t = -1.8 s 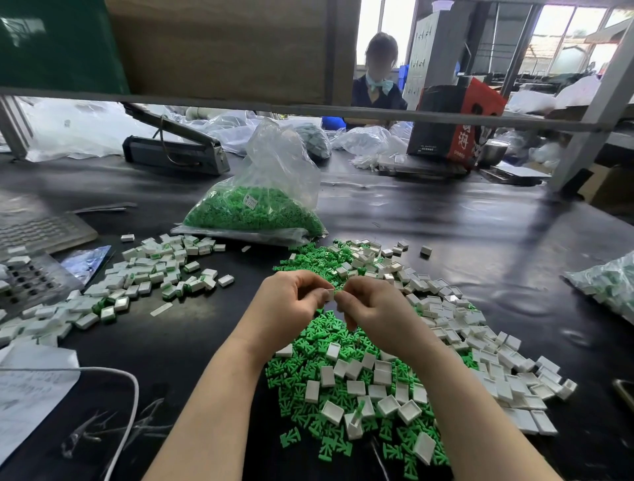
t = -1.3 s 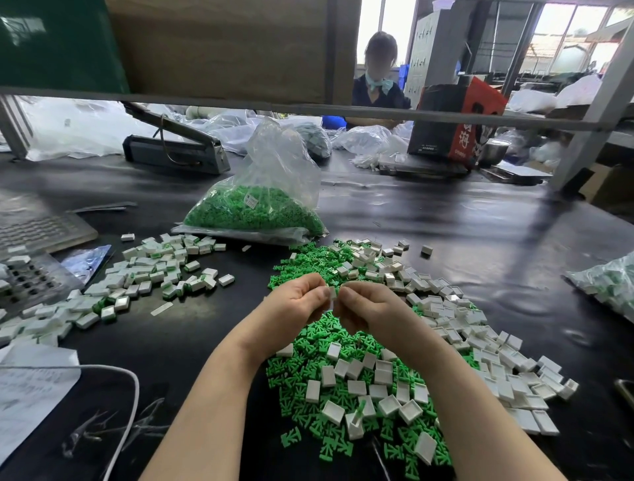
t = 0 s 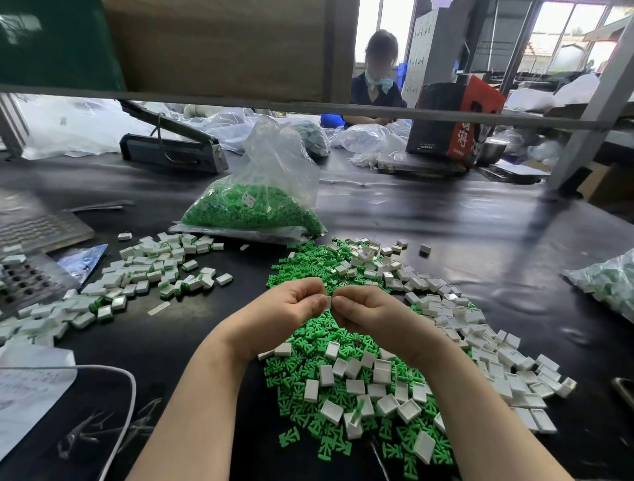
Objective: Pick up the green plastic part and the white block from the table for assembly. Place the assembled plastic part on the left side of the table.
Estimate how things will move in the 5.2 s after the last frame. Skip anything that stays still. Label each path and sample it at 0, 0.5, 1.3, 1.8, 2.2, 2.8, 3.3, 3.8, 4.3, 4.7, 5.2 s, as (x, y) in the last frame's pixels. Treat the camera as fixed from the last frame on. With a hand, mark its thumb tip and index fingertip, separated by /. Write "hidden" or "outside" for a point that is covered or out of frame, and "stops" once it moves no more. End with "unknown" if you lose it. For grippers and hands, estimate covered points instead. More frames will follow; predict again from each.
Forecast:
small white plastic block: (329, 301) (330, 303) (332, 315) hidden hidden hidden hidden hidden hidden hidden hidden
small white plastic block: hidden hidden hidden hidden hidden hidden (331, 282) (325, 273) (323, 266) (330, 267) (334, 275)
left hand: (330, 300)/(322, 315) (331, 303)/(325, 316) (335, 312)/(331, 326) (332, 281)/(318, 317) (322, 284)/(311, 306) (331, 308)/(338, 294) (336, 286)/(335, 280) (338, 279)/(331, 267) (329, 269)/(326, 257) (332, 266)/(329, 267) (334, 275)/(329, 274)
right hand: (329, 303)/(336, 323) (331, 304)/(344, 326) (331, 312)/(332, 333) (343, 318)/(342, 327) (414, 303)/(407, 283) (377, 293)/(368, 288) (337, 291)/(328, 259) (347, 309)/(349, 308) (353, 276)/(349, 260) (349, 271)/(344, 256) (343, 275)/(341, 270)

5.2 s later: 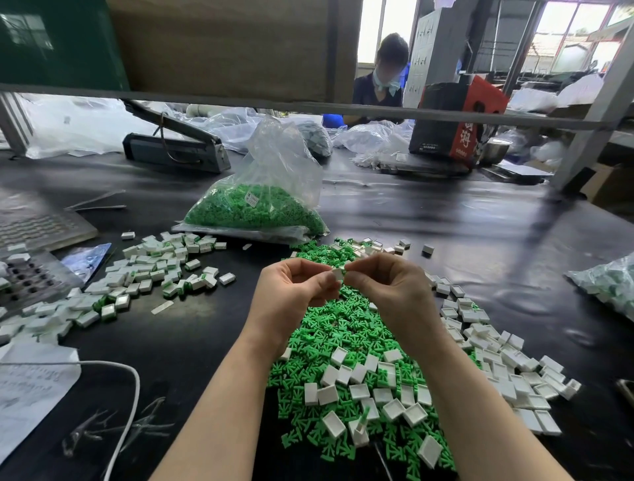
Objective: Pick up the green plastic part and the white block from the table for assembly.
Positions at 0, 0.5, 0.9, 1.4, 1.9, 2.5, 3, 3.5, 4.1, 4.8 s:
small white plastic block: (338, 275) (341, 291) (340, 297) (339, 306) (337, 312) (342, 288) (348, 278) stops
small green plastic clip: (343, 272) (345, 289) (343, 295) hidden hidden (345, 286) stops
left hand: (338, 275)/(333, 274) (336, 292)/(339, 289) (335, 294)/(340, 296) (335, 302)/(340, 304) (334, 309)/(339, 312) (340, 289)/(344, 285) (344, 278)/(348, 277) (342, 278)/(348, 276) (341, 281)/(349, 280) (340, 283)/(349, 282)
right hand: (346, 275)/(345, 270) (347, 294)/(356, 311) (342, 299)/(351, 317) (342, 308)/(351, 325) (337, 314)/(348, 330) (350, 278)/(345, 309) (354, 258)/(331, 291) (352, 260)/(332, 290) (349, 261)/(330, 293) (346, 262)/(332, 295)

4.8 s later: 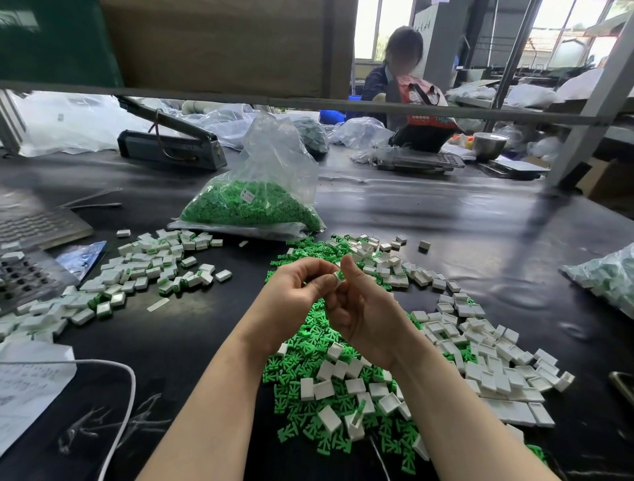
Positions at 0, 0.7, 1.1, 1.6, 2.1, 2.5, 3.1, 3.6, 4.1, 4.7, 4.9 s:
small white plastic block: (339, 276) (339, 277) (337, 279) (340, 278) (343, 277) (343, 275) (343, 271) (343, 268) (229, 271) (167, 294) (167, 294)
small green plastic clip: (341, 279) (341, 280) (339, 280) (340, 280) (340, 279) (341, 276) (343, 272) (345, 268) (254, 284) (169, 299) (169, 299)
left hand: (335, 278)/(344, 278) (337, 278)/(346, 276) (335, 278)/(342, 283) (336, 288)/(345, 291) (338, 284)/(348, 286) (335, 289)/(344, 291) (336, 289)/(343, 294) (344, 274)/(346, 275) (232, 267)/(241, 270) (235, 260)/(247, 257) (260, 258)/(272, 256)
right hand: (341, 257)/(326, 290) (342, 257)/(328, 291) (339, 260)/(313, 284) (332, 270)/(309, 287) (347, 258)/(325, 296) (331, 271)/(316, 294) (330, 274)/(315, 300) (349, 256)/(322, 286) (380, 275)/(384, 292) (362, 300)/(364, 288) (367, 295)/(369, 288)

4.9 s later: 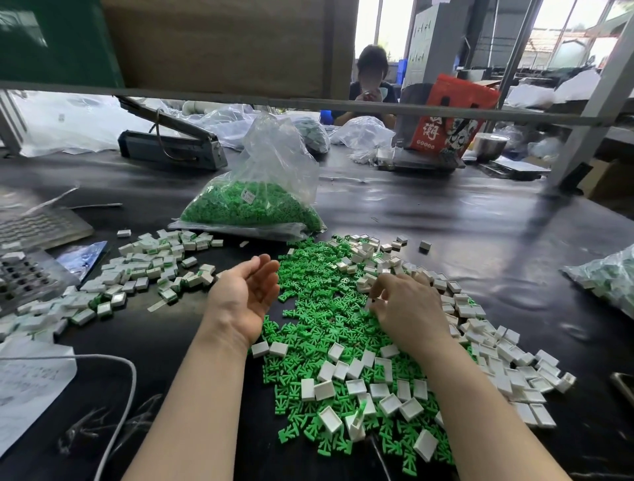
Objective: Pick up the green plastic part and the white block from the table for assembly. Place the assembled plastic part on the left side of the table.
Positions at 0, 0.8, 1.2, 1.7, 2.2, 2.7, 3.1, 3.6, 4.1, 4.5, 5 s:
small white plastic block: (374, 300) (326, 276) (320, 275) (326, 268) (335, 269) (337, 270) (337, 269) (337, 268) (333, 266) (333, 271) (336, 288)
small green plastic clip: hidden hidden hidden (351, 266) (351, 263) (344, 263) (343, 264) (344, 265) (338, 262) (336, 265) (338, 286)
left hand: (261, 259)/(273, 256) (335, 287)/(333, 271) (334, 282)/(321, 270) (330, 272)/(324, 263) (337, 271)/(333, 265) (343, 274)/(338, 269) (342, 273)/(338, 268) (341, 273)/(336, 266) (338, 271)/(334, 264) (337, 272)/(331, 266) (333, 284)/(334, 280)
right hand: (368, 295)/(370, 288) (359, 305)/(359, 301) (359, 303)/(356, 303) (356, 271)/(345, 260) (356, 262)/(356, 258) (349, 263)/(352, 262) (348, 263)/(351, 263) (348, 262)/(352, 261) (344, 263)/(347, 260) (339, 268)/(343, 266) (341, 282)/(346, 301)

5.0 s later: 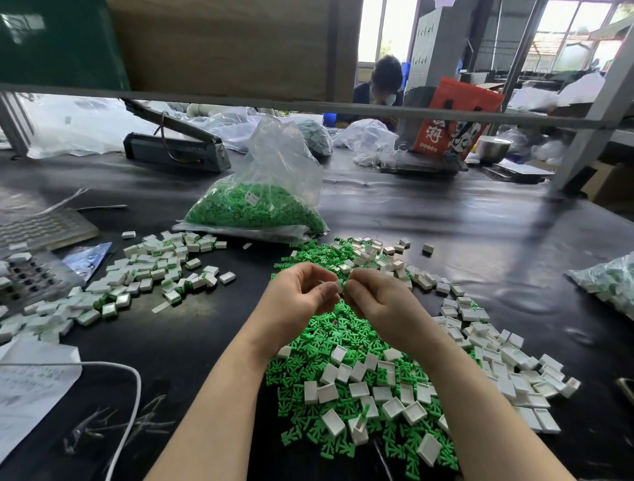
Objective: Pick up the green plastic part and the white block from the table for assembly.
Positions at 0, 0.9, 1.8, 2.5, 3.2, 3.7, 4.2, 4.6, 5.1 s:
small white plastic block: (340, 291) (337, 310) (344, 280) (341, 281) (347, 277) (351, 274) (347, 276) (354, 276) (350, 281)
small green plastic clip: (342, 289) (339, 307) (341, 278) (341, 279) (348, 275) (352, 272) (352, 272) hidden hidden
left hand: (337, 287)/(338, 283) (335, 308)/(337, 310) (340, 284)/(342, 277) (338, 283)/(342, 284) (335, 291)/(343, 289) (352, 280)/(346, 278) (347, 285)/(346, 272) (352, 289)/(350, 271) (351, 283)/(349, 264)
right hand: (345, 285)/(350, 304) (340, 310)/(350, 327) (350, 272)/(343, 303) (345, 267)/(323, 298) (339, 276)/(331, 298) (357, 254)/(333, 299) (354, 265)/(352, 288) (358, 258)/(333, 299) (353, 266)/(319, 288)

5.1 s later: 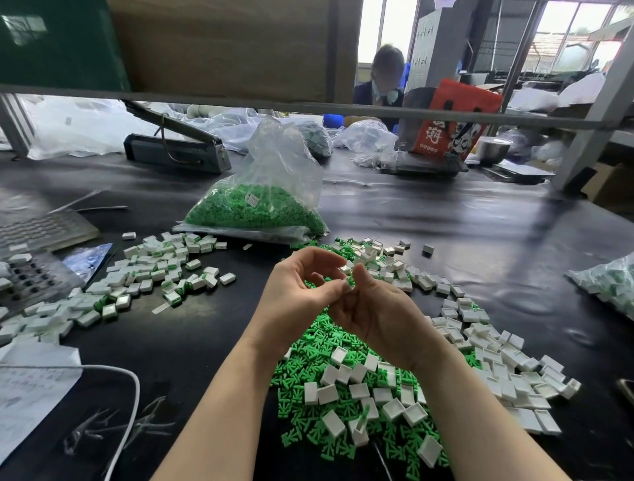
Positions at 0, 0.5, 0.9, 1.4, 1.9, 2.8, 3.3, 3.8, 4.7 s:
small white plastic block: (350, 282) (344, 271) (345, 270) (345, 269) (345, 270) (341, 271) (341, 271) (343, 270) (269, 265)
small green plastic clip: hidden hidden hidden hidden hidden hidden hidden (344, 266) (273, 269)
left hand: (351, 283)/(349, 265) (346, 284)/(346, 273) (347, 284)/(344, 273) (346, 285)/(345, 272) (345, 285)/(344, 270) (342, 287)/(341, 270) (344, 284)/(343, 272) (338, 272)/(335, 258) (265, 264)/(266, 263)
right hand: (353, 267)/(319, 289) (344, 273)/(325, 296) (345, 270)/(324, 289) (343, 268)/(314, 284) (343, 272)/(325, 288) (341, 275)/(319, 286) (341, 274)/(322, 285) (346, 266)/(319, 281) (368, 267)/(353, 279)

